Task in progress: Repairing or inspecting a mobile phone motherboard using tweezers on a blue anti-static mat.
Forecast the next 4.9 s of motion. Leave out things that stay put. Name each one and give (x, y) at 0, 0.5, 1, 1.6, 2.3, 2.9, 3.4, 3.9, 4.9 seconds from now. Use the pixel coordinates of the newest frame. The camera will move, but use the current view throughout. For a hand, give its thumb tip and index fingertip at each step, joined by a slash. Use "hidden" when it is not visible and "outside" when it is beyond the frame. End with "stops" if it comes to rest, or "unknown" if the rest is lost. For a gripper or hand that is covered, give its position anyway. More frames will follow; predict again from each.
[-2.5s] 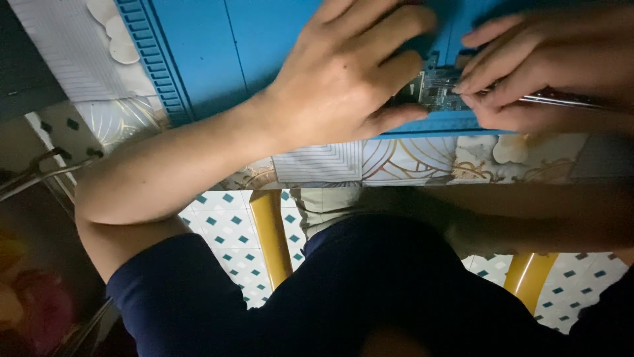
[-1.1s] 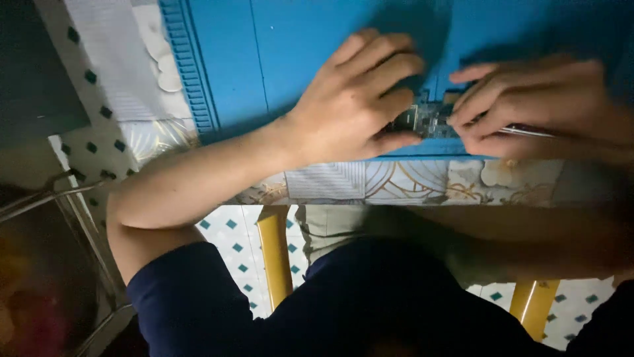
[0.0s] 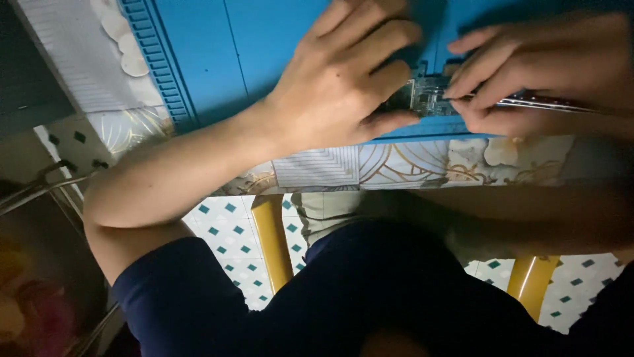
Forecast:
right hand: (462, 131)/(468, 110) (456, 129)/(457, 109) (466, 133)/(459, 116) (487, 144)/(464, 123) (487, 143)/(467, 117) (468, 131)/(460, 111) (452, 119)/(464, 106) (473, 130)/(470, 112) (455, 117)/(468, 109)

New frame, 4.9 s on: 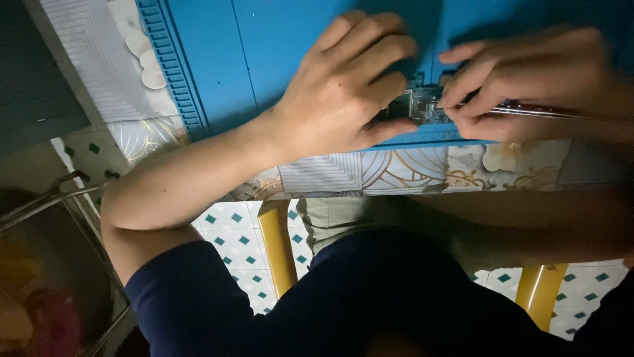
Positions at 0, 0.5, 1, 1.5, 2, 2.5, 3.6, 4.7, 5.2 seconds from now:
metal tweezers: (505, 109) (509, 107) (511, 110) (539, 58) (531, 41) (538, 59) (532, 58) (541, 94) (502, 116)
left hand: (431, 129)/(394, 83) (428, 135)/(389, 86) (425, 136)/(389, 89) (425, 135)/(391, 88) (425, 135)/(389, 88) (424, 133)/(390, 89) (423, 133)/(388, 88) (420, 134)/(415, 77) (418, 137)/(412, 86)
right hand: (448, 127)/(460, 119) (459, 139)/(464, 121) (471, 142)/(469, 123) (486, 86)/(485, 60) (472, 62)/(477, 34) (461, 76)/(473, 55) (492, 67)/(508, 40) (492, 117)/(494, 89) (453, 125)/(472, 113)

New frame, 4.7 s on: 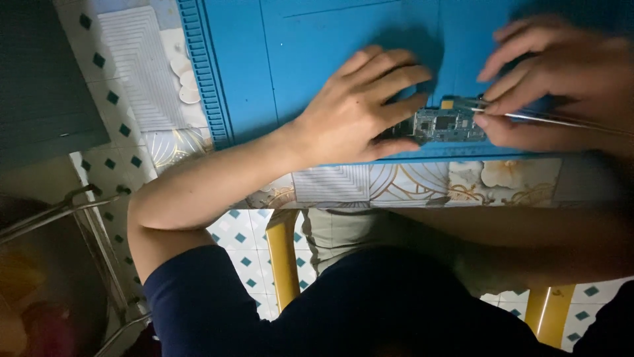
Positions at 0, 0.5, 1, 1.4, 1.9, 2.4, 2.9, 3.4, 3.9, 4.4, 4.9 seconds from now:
metal tweezers: (530, 117) (497, 135) (485, 140) (483, 139) (485, 139) (487, 141) (491, 142) (493, 141) (492, 141) stops
right hand: (489, 137)/(490, 113) (454, 143)/(471, 133) (450, 149)/(459, 135) (441, 143)/(456, 132) (440, 146)/(452, 137) (439, 146)/(458, 139) (444, 151)/(458, 137) (448, 154)/(462, 138) (449, 154)/(461, 139) (443, 148)/(456, 139) (443, 152)/(453, 138)

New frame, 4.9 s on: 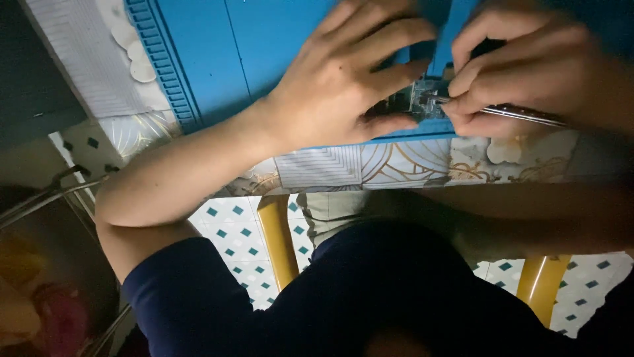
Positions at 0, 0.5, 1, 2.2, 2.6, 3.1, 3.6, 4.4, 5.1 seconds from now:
right hand: (448, 127)/(460, 110) (448, 122)/(462, 107) (448, 117)/(461, 103) (450, 118)/(462, 105) (449, 120)/(463, 104) (445, 120)/(455, 107) (449, 119)/(466, 105) (442, 115)/(459, 102) (451, 120)/(465, 103)

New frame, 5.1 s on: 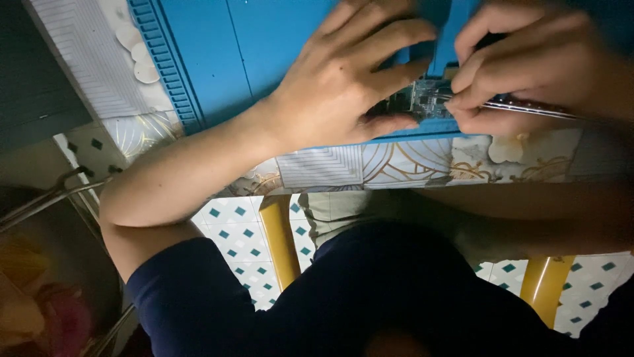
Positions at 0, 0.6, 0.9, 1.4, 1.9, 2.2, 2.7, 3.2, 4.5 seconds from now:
phone motherboard: (426, 98) (426, 99) (426, 96) (428, 95) (425, 79) (417, 76) (422, 82) (423, 93) (409, 97)
metal tweezers: (510, 106) (512, 110) (519, 102) (540, 54) (537, 56) (522, 63) (543, 61) (536, 55) (524, 81)
left hand: (429, 126)/(419, 65) (430, 127)/(419, 68) (426, 128)/(419, 68) (429, 122)/(421, 65) (425, 87)/(412, 73) (412, 72)/(412, 51) (413, 78)/(412, 71) (414, 83)/(419, 85) (415, 123)/(416, 69)
right hand: (453, 118)/(466, 101) (456, 124)/(469, 104) (456, 116)/(470, 99) (466, 60)/(474, 37) (467, 64)/(471, 48) (464, 77)/(466, 53) (473, 66)/(468, 48) (467, 65)/(472, 44) (486, 99)/(483, 70)

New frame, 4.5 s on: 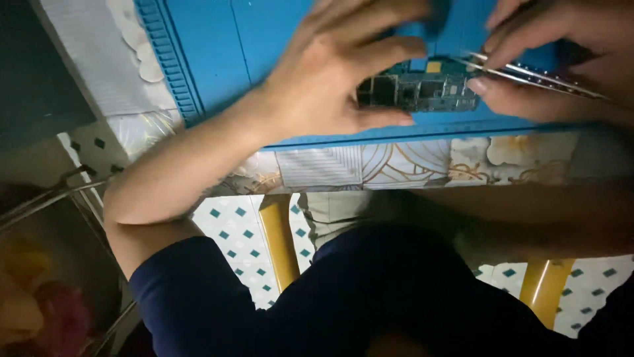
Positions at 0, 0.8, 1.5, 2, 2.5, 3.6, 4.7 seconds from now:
phone motherboard: (414, 91) (413, 98) (412, 98) (415, 94) (418, 95) (444, 71) (438, 68)
metal tweezers: (530, 77) (489, 107) (490, 104) (494, 101) (505, 97) (527, 97) (510, 102)
left hand: (420, 118)/(421, 63) (407, 119)/(414, 78) (408, 122)/(414, 79) (411, 121)/(419, 77) (411, 121)/(417, 82) (423, 121)/(442, 56) (424, 114)/(426, 58)
right hand: (491, 96)/(488, 66) (454, 120)/(442, 97) (445, 118)/(432, 95) (439, 107)/(444, 92) (445, 110)/(455, 93) (493, 114)/(494, 110) (483, 131)/(465, 103)

